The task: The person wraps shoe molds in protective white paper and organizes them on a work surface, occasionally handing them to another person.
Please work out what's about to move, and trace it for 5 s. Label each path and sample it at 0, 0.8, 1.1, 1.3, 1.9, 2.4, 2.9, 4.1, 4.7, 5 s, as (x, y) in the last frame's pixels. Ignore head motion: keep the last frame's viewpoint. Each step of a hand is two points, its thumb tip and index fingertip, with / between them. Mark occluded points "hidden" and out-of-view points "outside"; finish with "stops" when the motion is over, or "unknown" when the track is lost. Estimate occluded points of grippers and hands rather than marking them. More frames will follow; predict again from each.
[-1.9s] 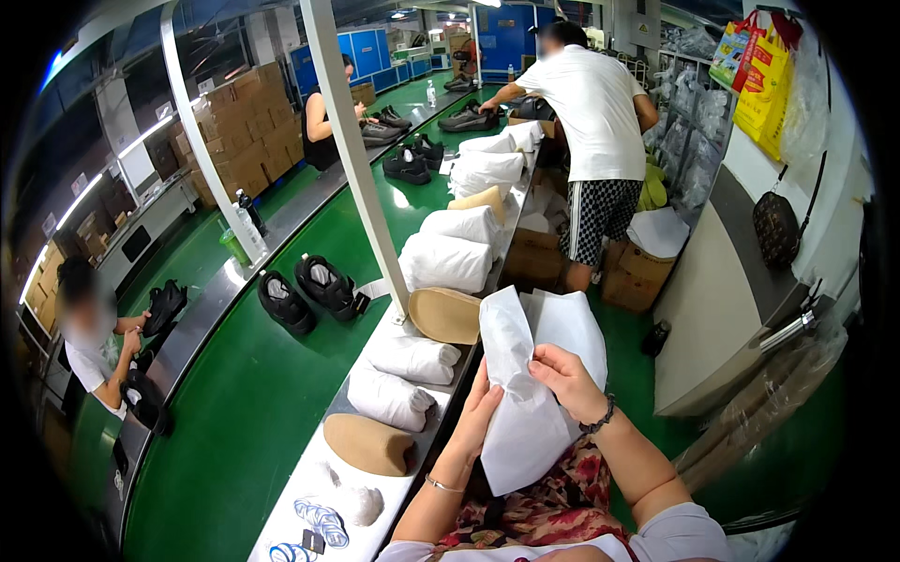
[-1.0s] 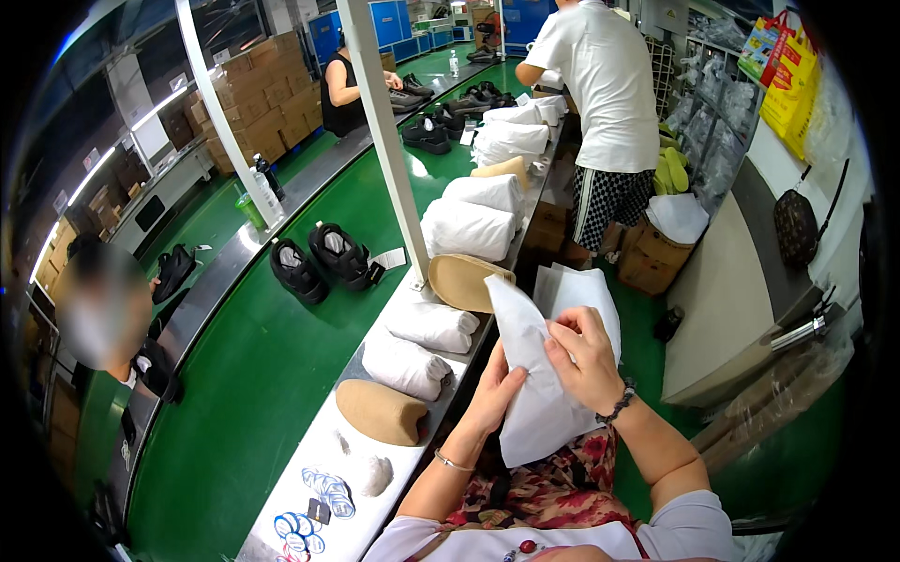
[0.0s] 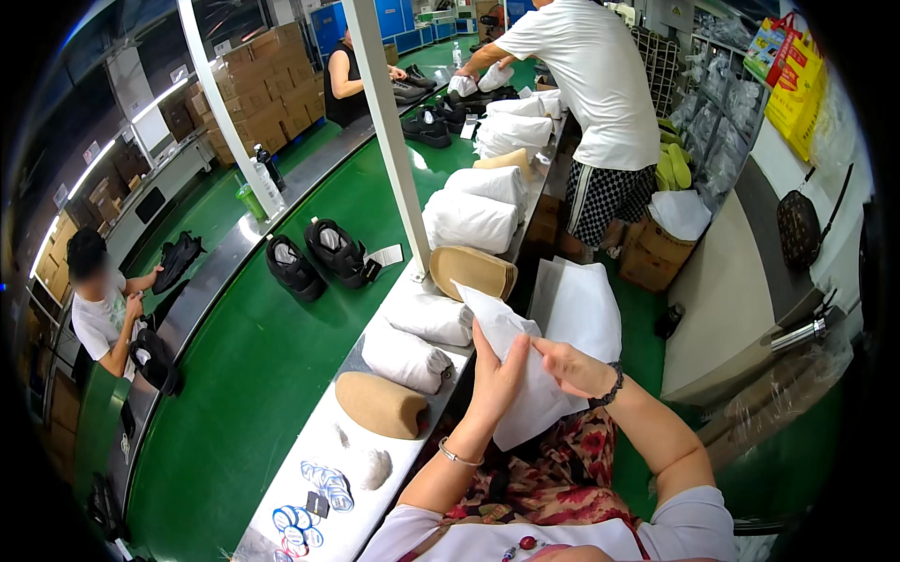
shoe mold wrapped in white paper: (523, 368) (517, 367) (524, 372) (531, 361) (537, 379) (531, 380) (529, 382) (544, 356) (548, 339) (545, 318)
left hand: (524, 339)/(495, 311) (481, 340)/(503, 333) (487, 339)/(508, 334) (502, 337)/(502, 321) (517, 346)/(503, 321) (507, 334)/(501, 319) (515, 331)/(503, 323) (541, 375)/(518, 334) (557, 351)/(509, 318) (576, 347)/(504, 308)
right hand: (548, 361)/(511, 350) (535, 342)/(524, 356) (544, 330)/(539, 344) (566, 328)/(545, 330) (541, 344)/(522, 345) (527, 378)/(509, 352) (535, 367)/(516, 360) (557, 354)/(545, 333) (589, 322)/(586, 309) (583, 330)/(575, 317)

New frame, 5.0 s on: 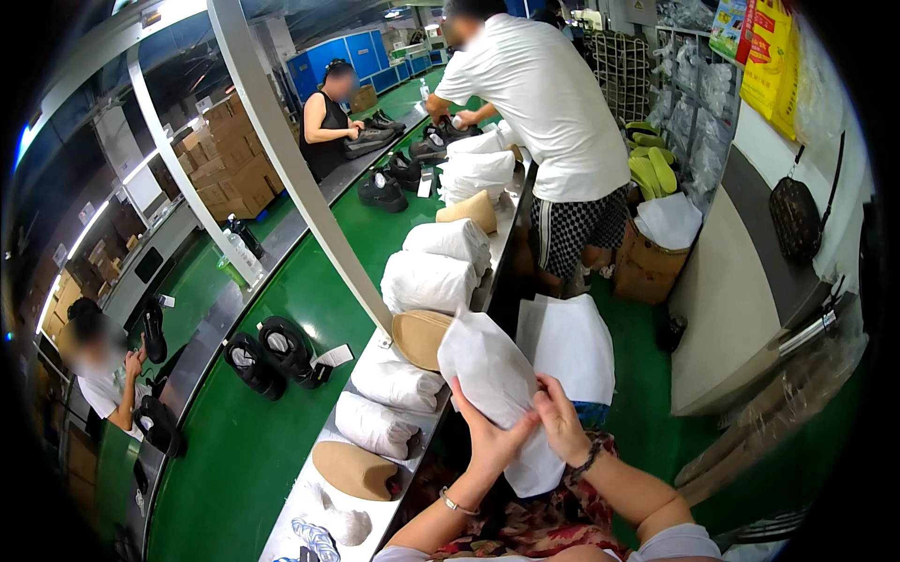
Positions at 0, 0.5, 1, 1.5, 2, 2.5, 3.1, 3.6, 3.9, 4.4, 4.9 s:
shoe mold wrapped in white paper: (499, 386) (489, 409) (484, 419) (425, 427) (393, 438) (394, 444) (396, 447) (390, 424) (392, 421) (396, 417) (394, 393)
left hand: (535, 415)/(458, 379) (465, 427)/(485, 395) (462, 429)/(481, 399) (415, 446)/(421, 413) (379, 456)/(388, 421) (375, 459)/(391, 445) (378, 462)/(396, 449) (378, 442)/(396, 411) (379, 438)/(397, 408) (385, 438)/(399, 405) (364, 396)/(380, 373)
right hand: (540, 397)/(535, 381) (526, 388)/(509, 389) (509, 390)/(494, 383) (469, 218)/(452, 190) (449, 184)/(441, 173) (457, 186)/(439, 170) (449, 187)/(439, 176) (452, 190)/(449, 181) (455, 187)/(441, 171) (450, 186)/(440, 171) (465, 360)/(453, 298)

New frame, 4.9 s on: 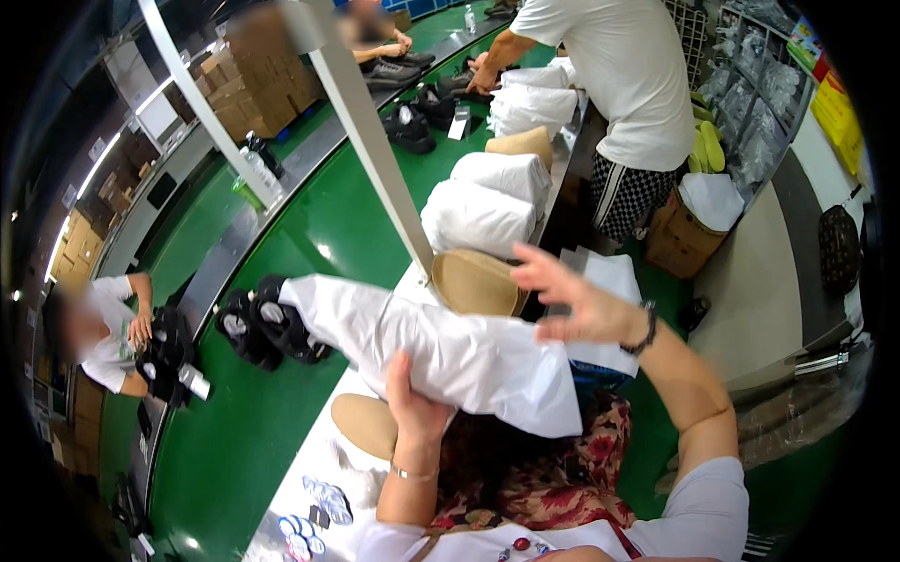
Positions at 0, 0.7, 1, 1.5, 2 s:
shoe mold wrapped in white paper: (436, 354) (449, 356) (434, 358) (447, 355) (462, 356)
left hand: (401, 359)/(418, 327) (419, 361)/(449, 322) (425, 380)/(445, 335) (457, 385)/(463, 339) (461, 385)/(485, 337)
right hand: (534, 327)/(519, 245) (535, 388)/(542, 366) (537, 376)/(532, 367) (550, 369)/(539, 349) (559, 379)/(552, 355)

